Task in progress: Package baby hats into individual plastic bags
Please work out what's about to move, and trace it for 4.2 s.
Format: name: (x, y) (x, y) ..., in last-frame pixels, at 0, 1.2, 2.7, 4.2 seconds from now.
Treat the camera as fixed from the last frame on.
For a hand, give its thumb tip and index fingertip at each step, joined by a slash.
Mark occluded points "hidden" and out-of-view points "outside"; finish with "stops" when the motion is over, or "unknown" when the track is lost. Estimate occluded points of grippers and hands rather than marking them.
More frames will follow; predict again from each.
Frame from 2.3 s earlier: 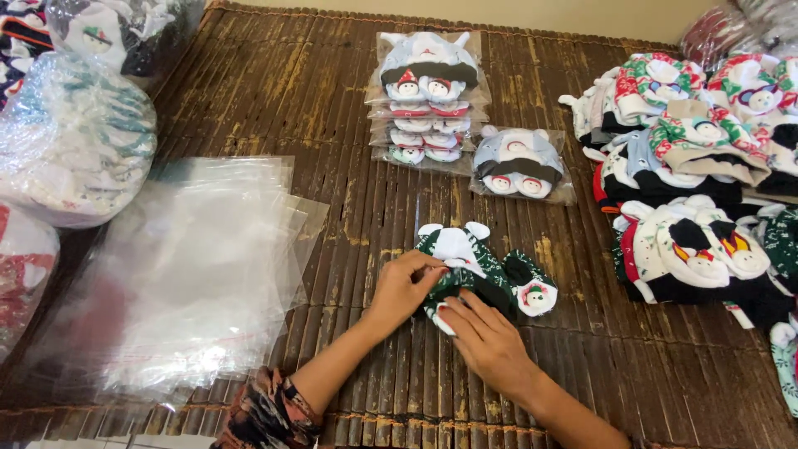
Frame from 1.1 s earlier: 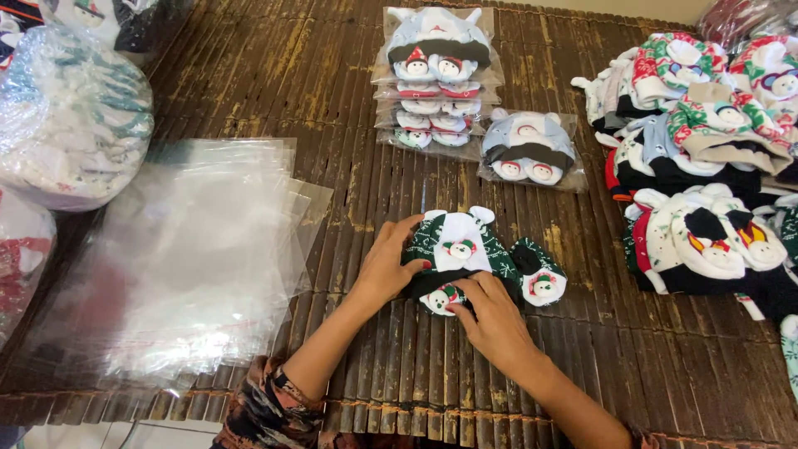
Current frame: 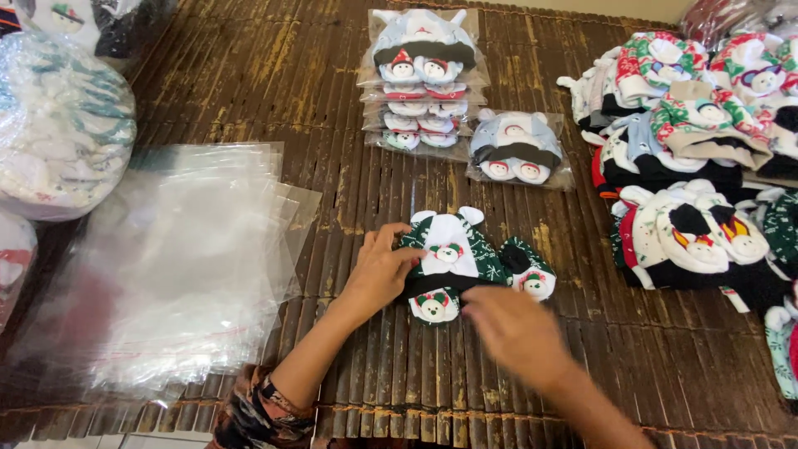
green baby bootie with bear face: (531, 277) (468, 310) (487, 315) (486, 321)
left hand: (404, 265)/(421, 257) (452, 274)/(455, 271) (455, 309)/(465, 294) (317, 292)/(329, 274)
right hand: (473, 311)/(467, 298) (464, 326)/(450, 299) (502, 314)/(498, 298) (503, 299)/(482, 286)

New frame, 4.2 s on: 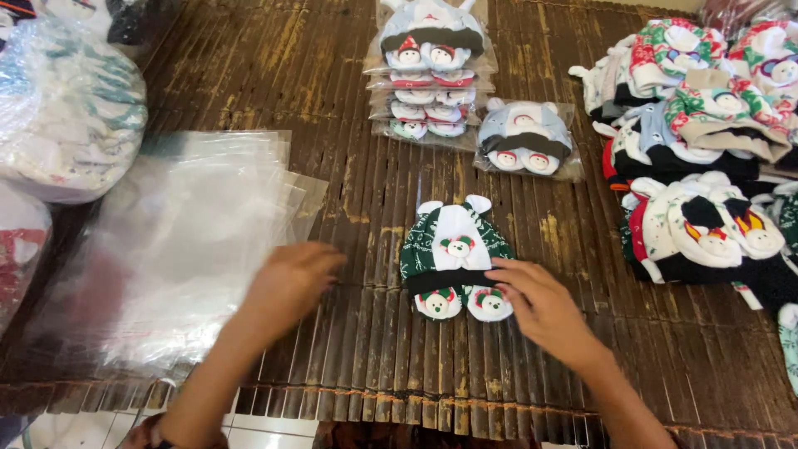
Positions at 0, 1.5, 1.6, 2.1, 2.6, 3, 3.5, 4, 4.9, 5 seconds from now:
green and white baby hat: (456, 247) (456, 247) (456, 247) (456, 252) (550, 303) (484, 296) (464, 296) (471, 302) (462, 292) (463, 290)
green baby bootie with bear face: (438, 303) (438, 303) (438, 303) (439, 312) (561, 377) (496, 370) (479, 369) (475, 364) (472, 357) (472, 356)
green baby bootie with bear face: (489, 303) (489, 303) (489, 303) (485, 306) (596, 358) (530, 341) hidden hidden (503, 336) (502, 335)
left hand: (324, 278)/(336, 260) (423, 285)/(416, 285) (419, 282)/(408, 286) (407, 259)/(416, 255) (422, 266)/(427, 259) (434, 283)/(443, 265) (426, 261)/(439, 251) (441, 282)/(469, 234) (459, 295)/(463, 259) (455, 298)/(465, 265)
right hand: (509, 288)/(488, 275) (475, 255)/(475, 267) (495, 250)/(489, 262) (473, 265)/(491, 261) (573, 303)/(592, 267) (516, 299)/(530, 250) (441, 307)/(440, 261) (438, 308)/(444, 278) (503, 306)/(518, 292) (492, 314)/(513, 290)

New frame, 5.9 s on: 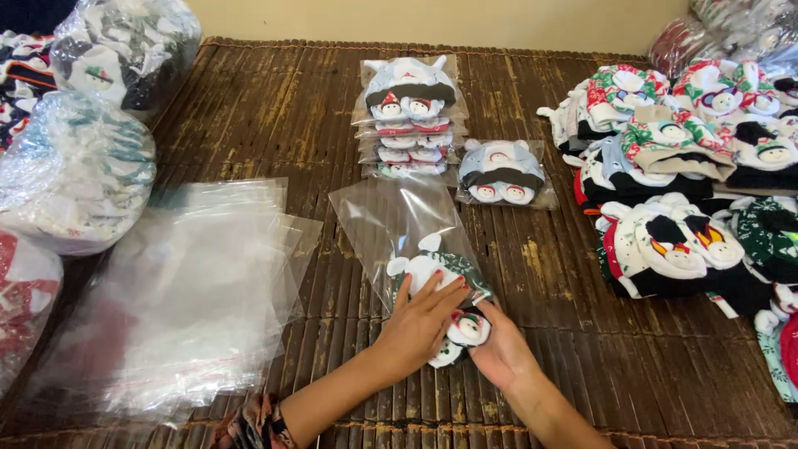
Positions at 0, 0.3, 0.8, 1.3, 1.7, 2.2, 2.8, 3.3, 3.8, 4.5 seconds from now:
green and white baby hat: (440, 287) (438, 293) (439, 294) (424, 266) (423, 268) (436, 287) (428, 267) (425, 272) (424, 273) (403, 239)
green baby bootie with bear face: (445, 353) (440, 363) (436, 355) (412, 320) (413, 315) (435, 343) (422, 325) hidden hidden (397, 284)
green baby bootie with bear face: (469, 328) (473, 344) (474, 340) (450, 315) (449, 311) (469, 338) (458, 317) (471, 314) hidden hidden
clear plastic bag: (403, 247) (404, 249) (412, 253) (410, 246) (412, 259) (427, 278) (413, 263) (415, 268) (414, 269) (405, 264)
left hand: (446, 324)/(463, 291) (447, 331)/(453, 298) (417, 358)/(416, 313) (406, 340)/(404, 288) (391, 317)/(403, 312) (448, 343)/(455, 306) (415, 308)/(433, 281) (447, 318)/(454, 281) (445, 324)/(464, 316) (438, 326)/(457, 318)
right hand: (478, 301)/(464, 293) (480, 332)/(481, 308) (502, 328)/(473, 284) (480, 317)/(470, 259) (479, 299)/(480, 291) (513, 343)/(503, 298) (434, 365)/(437, 334) (431, 359)/(441, 322) (427, 353)/(432, 323) (398, 290)/(387, 267)

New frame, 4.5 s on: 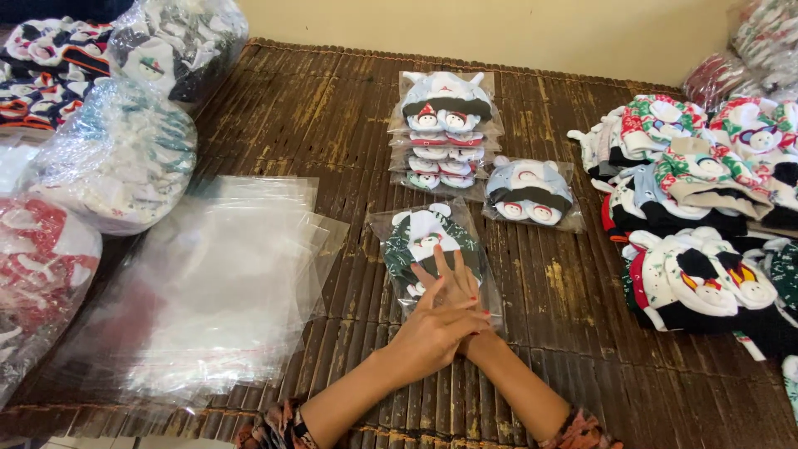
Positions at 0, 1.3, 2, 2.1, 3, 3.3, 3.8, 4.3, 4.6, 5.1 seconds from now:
green and white baby hat: (430, 244) (440, 257) (450, 259) (448, 260) (464, 265) (554, 214) (539, 171) (542, 163) stops
green baby bootie with bear face: (420, 288) (426, 307) (430, 299) (428, 307) (440, 303) (526, 252) (526, 207) (526, 193) stops
green baby bootie with bear face: hidden (465, 304) (470, 300) (468, 307) (477, 308) (563, 262) (555, 210) (559, 197) stops
clear plastic bag: (434, 269) (447, 292) (454, 274) (452, 274) (466, 278) (555, 227) (540, 183) (543, 174) stops
white baby hat with black brim: (696, 282) (696, 282) (696, 282) (696, 282) (696, 282) (696, 282) (696, 282) (696, 282) (696, 282) (708, 250)
white baby bootie with bunny face: (702, 282) (702, 282) (702, 282) (702, 282) (702, 282) (702, 282) (702, 282) (702, 282) (702, 282) (708, 244)
white baby bootie with bunny face: (747, 279) (747, 279) (747, 279) (747, 279) (747, 279) (747, 279) (747, 279) (747, 279) (747, 279) (751, 263)
left hand: (461, 335)/(483, 329) (391, 322)/(376, 282) (393, 314)/(402, 270) (389, 330)/(401, 289) (410, 295)/(423, 272) (499, 241)/(518, 234) (500, 217)/(514, 199) (483, 248)/(506, 225) (479, 286)/(497, 273) (466, 322)/(484, 302)
right hand: (420, 294)/(411, 270) (515, 302)/(513, 312) (521, 311)/(516, 315) (517, 326)/(512, 329) (501, 302)/(508, 274) (600, 264)/(589, 237) (581, 213)/(574, 191) (610, 252)/(600, 217) (676, 323)/(655, 273) (736, 265)/(738, 249)

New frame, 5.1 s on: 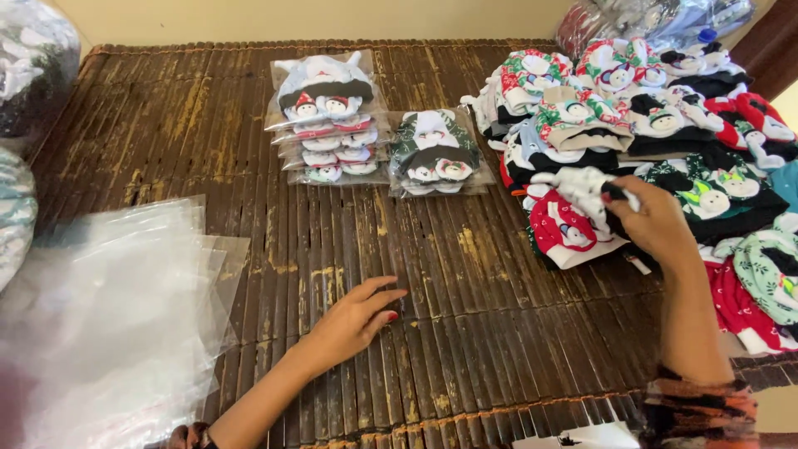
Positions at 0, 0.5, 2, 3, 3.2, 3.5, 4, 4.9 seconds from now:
white baby hat with black brim: (589, 195) (420, 291) (388, 294) (387, 286) (388, 283) (381, 279) (380, 288) (380, 278)
white baby bootie with bunny face: (586, 190) (385, 308) (357, 306) (423, 284) (390, 342) (402, 320) (380, 339) (382, 328)
white baby bootie with bunny face: (620, 200) (442, 278) stops
left hand: (389, 315)/(403, 291) (380, 294)/(377, 280) (343, 294)/(334, 264) (371, 314)/(374, 305) (368, 306)/(375, 290) (389, 316)/(394, 306) (345, 302)/(345, 266) (365, 304)/(369, 287)
right hand: (611, 204)/(611, 188) (399, 343)/(384, 316) (361, 369)/(356, 317) (431, 295)/(428, 268) (406, 357)/(384, 339) (407, 322)/(401, 306) (382, 341)/(388, 338) (387, 329)/(391, 311)

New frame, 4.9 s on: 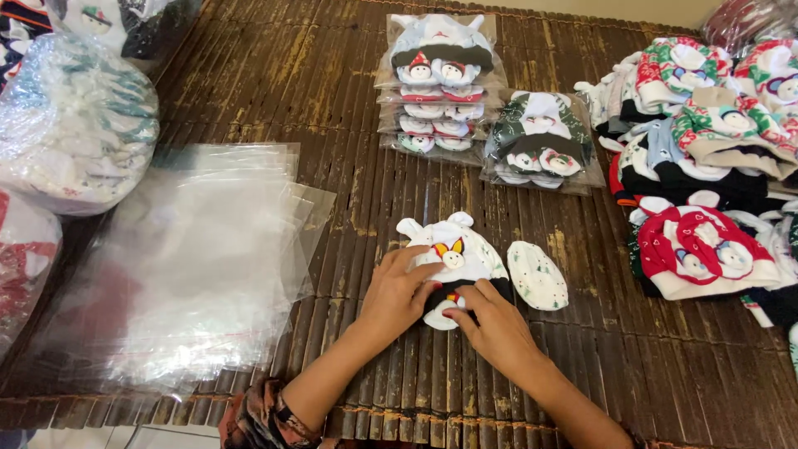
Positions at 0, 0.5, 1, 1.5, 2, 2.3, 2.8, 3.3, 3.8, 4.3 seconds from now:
white baby bootie with bunny face: (537, 276) (537, 276) (537, 276) (537, 276) (533, 271) (539, 274) (530, 283) (541, 280) (476, 326) (480, 321)
left hand: (431, 285)/(439, 268) (425, 287)/(439, 283) (436, 319)/(432, 302) (434, 300)/(436, 295) (426, 292)/(447, 277) (474, 306)/(486, 303) (451, 307)/(460, 295) (461, 287)/(456, 284) (471, 280)/(471, 276) (473, 302)/(483, 290)
right hand: (449, 315)/(455, 298) (466, 304)/(460, 297) (467, 316)/(461, 309) (459, 292)/(457, 288) (532, 302)/(517, 284) (566, 284)/(572, 264) (547, 319)/(517, 285) (545, 288)/(547, 261) (476, 335)/(459, 312) (500, 350)/(479, 308)

